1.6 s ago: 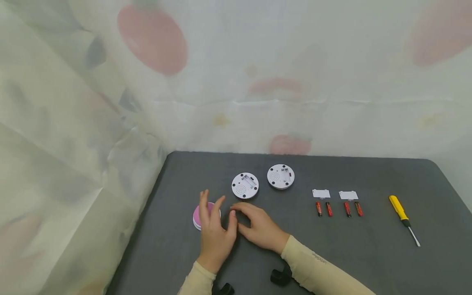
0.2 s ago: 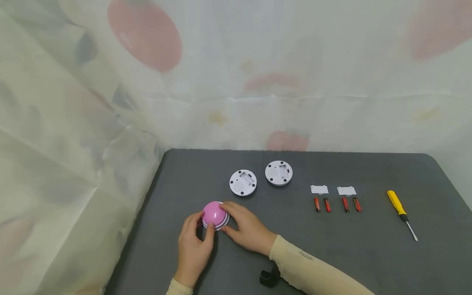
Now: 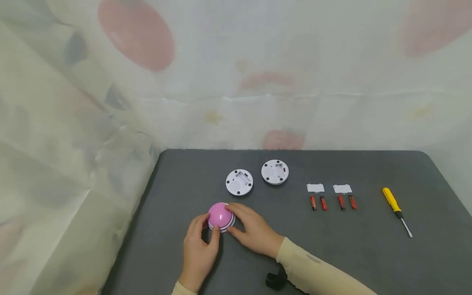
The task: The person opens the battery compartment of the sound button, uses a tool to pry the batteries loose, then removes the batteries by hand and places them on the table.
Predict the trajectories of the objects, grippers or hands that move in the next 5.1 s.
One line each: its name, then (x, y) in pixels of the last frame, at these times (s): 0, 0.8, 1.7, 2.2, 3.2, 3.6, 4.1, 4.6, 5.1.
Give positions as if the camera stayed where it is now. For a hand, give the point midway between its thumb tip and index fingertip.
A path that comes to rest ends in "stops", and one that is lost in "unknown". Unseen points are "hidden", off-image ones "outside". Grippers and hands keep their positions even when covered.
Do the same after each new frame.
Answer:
pink and white sound button: (221, 217) (266, 217) (282, 216) (283, 216) (281, 218) (281, 215) (285, 213) (284, 216) (282, 219)
left hand: (208, 222) (254, 224) (270, 221) (272, 224) (267, 214) (266, 214) (270, 226) (273, 224) (274, 221)
right hand: (221, 219) (263, 220) (280, 221) (281, 220) (287, 217) (288, 213) (284, 217) (279, 220) (278, 225)

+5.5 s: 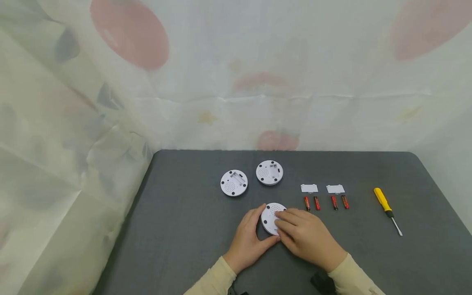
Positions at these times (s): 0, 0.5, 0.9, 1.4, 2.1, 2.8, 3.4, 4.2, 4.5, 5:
white battery cover: (273, 225) (271, 224) (269, 224) (273, 224) (287, 213) (326, 216) (327, 216) (331, 216) stops
yellow-handled screwdriver: (387, 209) (387, 209) (387, 209) (387, 209) (387, 209) (387, 209) (387, 209) (385, 205) (364, 194) (313, 207)
right hand: (272, 228) (269, 229) (268, 228) (269, 225) (283, 219) (322, 223) (326, 223) (382, 203) (357, 192) (309, 206)

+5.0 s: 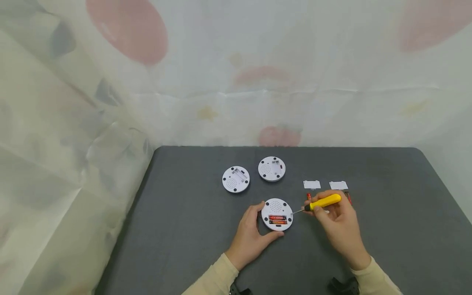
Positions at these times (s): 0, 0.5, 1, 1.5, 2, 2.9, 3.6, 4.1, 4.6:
yellow-handled screwdriver: (317, 205) (309, 210) (314, 210) (316, 208) (321, 207) (321, 204) (310, 206) (311, 208) (313, 209)
red battery: (278, 222) (278, 223) (278, 223) (278, 222) (278, 221) (278, 202) stops
red battery: (278, 217) (278, 218) (278, 218) (278, 217) (278, 217) (275, 205) stops
right hand: (312, 204) (303, 211) (307, 210) (310, 206) (313, 204) (313, 204) (302, 208) (303, 211) (304, 212)

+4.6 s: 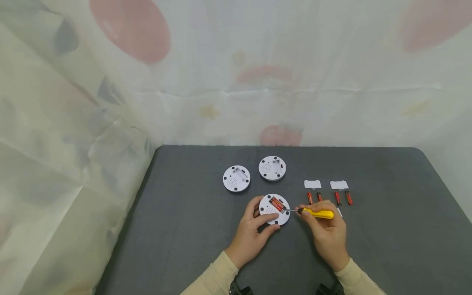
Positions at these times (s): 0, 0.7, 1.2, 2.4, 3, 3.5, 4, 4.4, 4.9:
yellow-handled screwdriver: (310, 212) (323, 208) (369, 186) (381, 198) (384, 203) stops
red battery: (279, 203) (279, 203) (277, 201) (280, 208) (281, 208) (282, 210) (282, 210) (281, 208) (283, 214)
right hand: (302, 213) (317, 202) (364, 184) (365, 188) (285, 208) (276, 213) (276, 214) (276, 215) (278, 226)

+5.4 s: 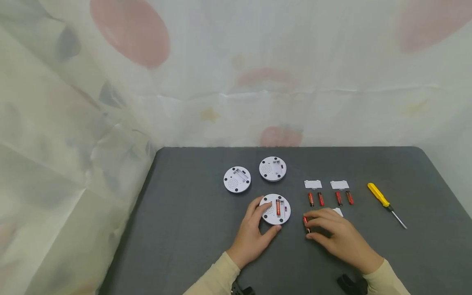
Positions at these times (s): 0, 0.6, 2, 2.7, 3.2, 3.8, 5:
red battery: (306, 225) (332, 230) hidden hidden hidden hidden (332, 231)
red battery: (278, 208) (278, 207) (279, 210) (282, 208) (285, 205) (316, 208) (344, 231)
right hand: (302, 234) (329, 241) (274, 211) (274, 209) (279, 207) (312, 213) (338, 236)

